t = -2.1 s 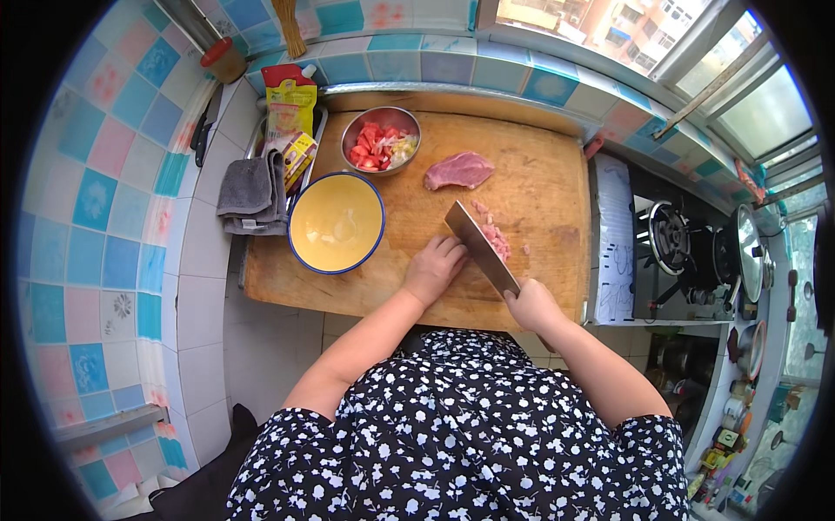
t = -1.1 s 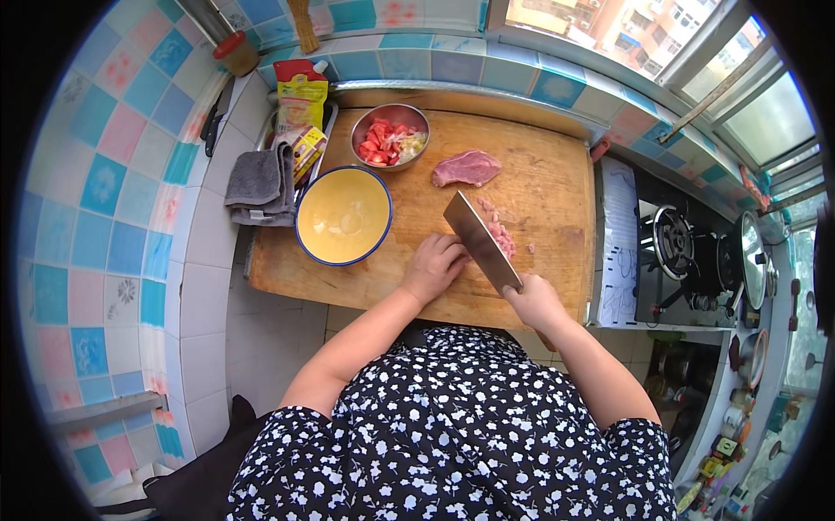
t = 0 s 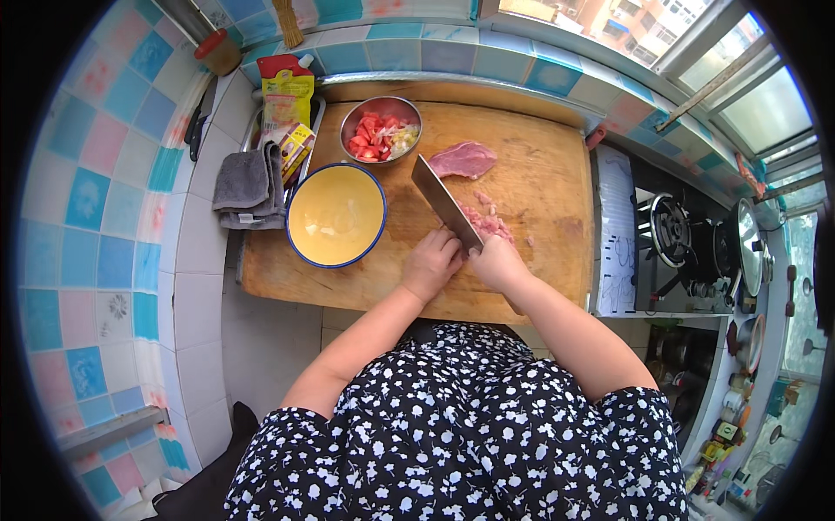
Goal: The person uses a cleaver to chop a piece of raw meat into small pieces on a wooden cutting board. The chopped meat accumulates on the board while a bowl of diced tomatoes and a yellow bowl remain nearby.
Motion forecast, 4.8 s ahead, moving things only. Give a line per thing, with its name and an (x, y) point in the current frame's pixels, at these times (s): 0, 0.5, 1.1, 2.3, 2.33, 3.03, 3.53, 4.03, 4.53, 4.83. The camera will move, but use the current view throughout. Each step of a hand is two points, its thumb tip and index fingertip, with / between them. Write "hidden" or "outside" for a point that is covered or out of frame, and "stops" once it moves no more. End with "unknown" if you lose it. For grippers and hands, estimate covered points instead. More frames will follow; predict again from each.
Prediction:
steel cleaver: (447, 206) (455, 211) (487, 240) (478, 251) (477, 249) (499, 239) (489, 236) (480, 236) (460, 217) (474, 226)
right hand: (469, 252)/(477, 248) (478, 259)/(488, 257) (509, 290)/(513, 291) (500, 296)/(504, 290) (496, 290)/(501, 285) (517, 284)/(519, 283) (512, 283)/(516, 283) (504, 282)/(507, 274) (488, 264)/(491, 262) (497, 273)/(500, 270)

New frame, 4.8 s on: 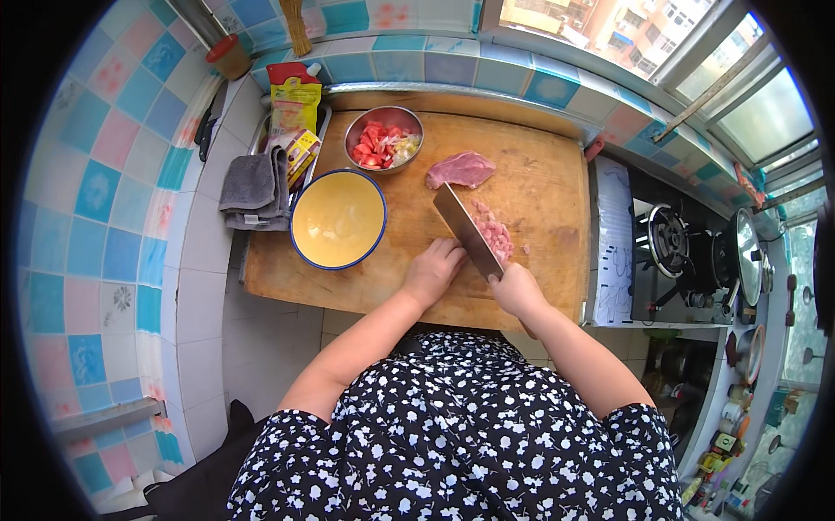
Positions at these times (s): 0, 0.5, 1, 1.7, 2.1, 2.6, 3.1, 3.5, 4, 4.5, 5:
steel cleaver: (470, 233) (471, 233) (466, 240) (478, 256) (468, 220) (465, 241) (439, 215) (491, 242) (478, 236) (471, 245) (453, 222)
left hand: (462, 262)/(462, 254) (452, 265)/(452, 253) (458, 261)/(455, 254) (458, 261)/(456, 255) (454, 266)/(453, 258) (450, 263)/(448, 256) (452, 266)/(451, 260) (460, 254)/(459, 247) (445, 258)/(444, 251) (452, 261)/(448, 255) (456, 264)/(454, 258)
right hand: (492, 279)/(496, 276) (492, 280)/(497, 281) (489, 284)/(493, 280) (496, 295)/(501, 292) (482, 267)/(488, 267) (483, 285)/(490, 286) (462, 259)/(471, 259) (503, 287)/(507, 292) (495, 284)/(499, 283) (486, 290)/(492, 291) (472, 268)/(479, 268)

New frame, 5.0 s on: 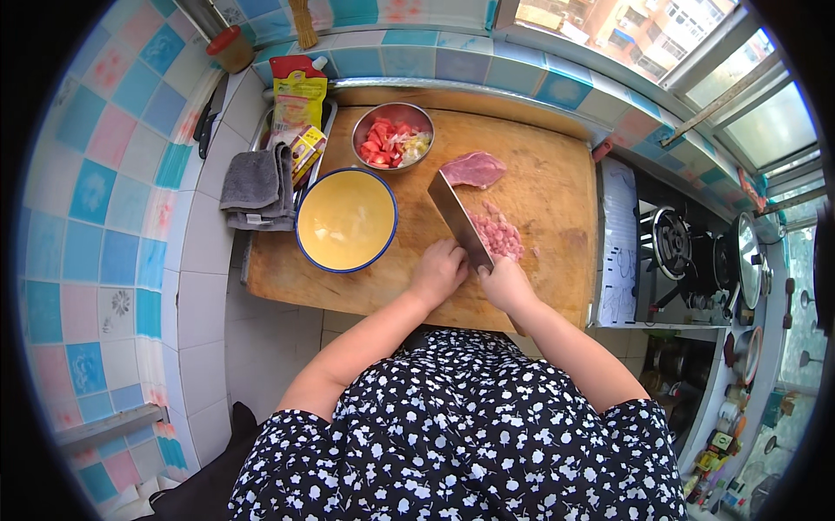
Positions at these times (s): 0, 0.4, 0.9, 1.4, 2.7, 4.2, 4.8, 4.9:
steel cleaver: (462, 223) (488, 213) (478, 237) (452, 214) (452, 209) (557, 235) (523, 267) (515, 272)
left hand: (464, 265)/(462, 259) (469, 255)/(463, 249) (463, 257)/(459, 251) (472, 269)/(471, 265) (465, 257)/(464, 250) (490, 269)/(503, 246) (472, 187)/(485, 158) (469, 184)/(487, 160)
right hand: (480, 269)/(487, 269) (503, 262)/(506, 258) (502, 281)/(508, 281) (479, 257)/(487, 257) (477, 252)/(486, 251) (558, 282)/(555, 288) (548, 315)/(549, 314) (540, 318)/(543, 317)

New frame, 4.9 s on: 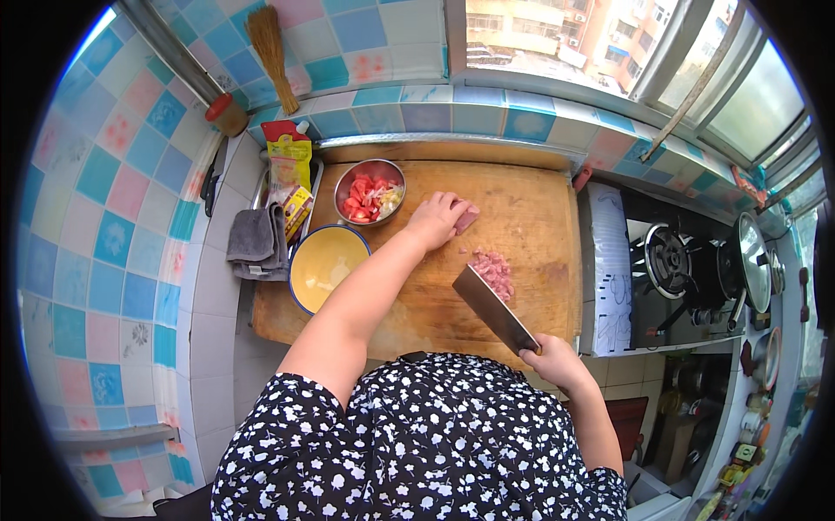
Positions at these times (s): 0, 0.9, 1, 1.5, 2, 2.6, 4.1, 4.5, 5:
steel cleaver: (496, 310) (499, 285) (498, 285) (465, 300) (457, 295) (452, 276) (419, 263) (437, 265) (484, 289)
slab of raw meat: (458, 216) (440, 294) (435, 295) (437, 299) (440, 296) (441, 294) (431, 299) (436, 305) (435, 308)
left hand: (452, 228)/(467, 203) (431, 301)/(425, 279) (427, 304)/(419, 273) (444, 310)/(449, 293) (445, 307)/(447, 295) (447, 300)/(450, 291) (446, 313)/(450, 306) (447, 315)/(452, 308) (448, 321)/(448, 307)
right hand: (521, 353)/(527, 352) (516, 327)/(519, 329) (514, 328)/(519, 329) (495, 334)/(507, 337) (490, 330)/(499, 331) (485, 313)/(490, 311) (464, 303)/(469, 301) (472, 303)/(478, 304) (501, 335)/(507, 339)

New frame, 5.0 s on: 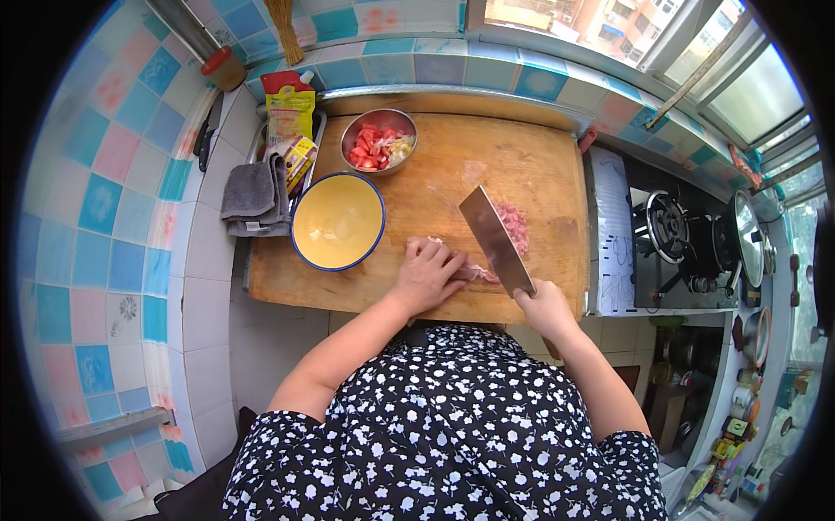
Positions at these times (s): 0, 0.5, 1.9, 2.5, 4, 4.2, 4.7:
steel cleaver: (497, 242) (472, 226) (496, 239) (481, 253) (440, 248) (450, 245) (426, 228)
left hand: (459, 276)/(459, 261) (464, 287)/(469, 275) (444, 278)/(455, 260) (451, 281)/(464, 265) (454, 274)/(456, 265) (456, 270)/(459, 260) (457, 271)/(464, 259)
right hand: (516, 289)/(519, 295) (485, 271)/(491, 272) (517, 286)/(521, 290) (508, 292)/(515, 295) (496, 271)/(494, 267) (504, 270)/(503, 266) (481, 258)/(480, 256)

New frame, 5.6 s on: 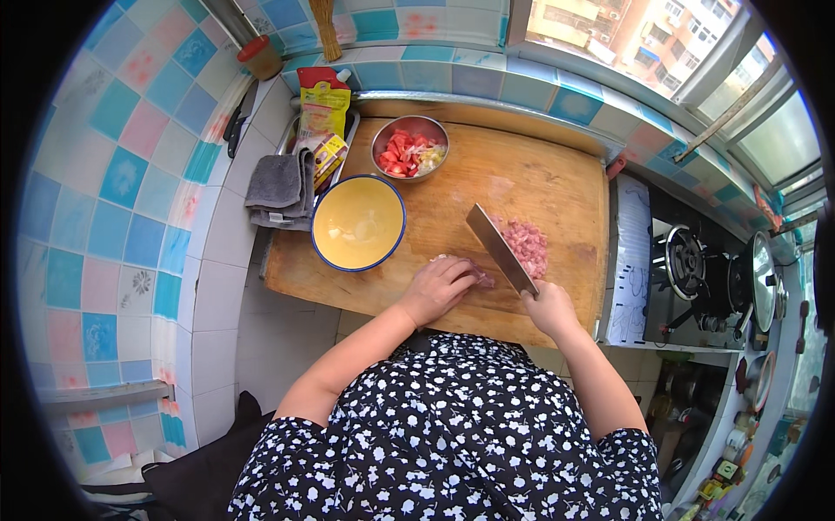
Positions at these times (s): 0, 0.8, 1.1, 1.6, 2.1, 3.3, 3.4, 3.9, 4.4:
steel cleaver: (502, 250) (485, 270) (454, 242) (463, 247) (468, 245) (539, 245) (543, 247) (558, 248) (570, 251)
slab of raw meat: (462, 272) (455, 273) (455, 272) (454, 274) (457, 275) (466, 210) (479, 185) (482, 178) (482, 178)
fatty strip of raw meat: (484, 218) (484, 218) (484, 218) (484, 218) (484, 218) (484, 218) (484, 218) (484, 223) (496, 239)
left hand: (464, 288)/(473, 278) (467, 284)/(473, 275) (468, 283)/(473, 273) (467, 284)/(471, 273) (469, 287)/(475, 278) (462, 219)/(461, 196) (475, 195)/(475, 175) (484, 231)/(488, 221) (490, 236)/(494, 230)
right hand: (523, 293)/(527, 292) (518, 306)/(525, 311) (487, 283)/(494, 283) (495, 288)/(499, 290) (496, 287)/(504, 292) (545, 298)/(543, 300) (550, 299)/(549, 303) (564, 296)/(564, 299) (575, 291)/(579, 295)

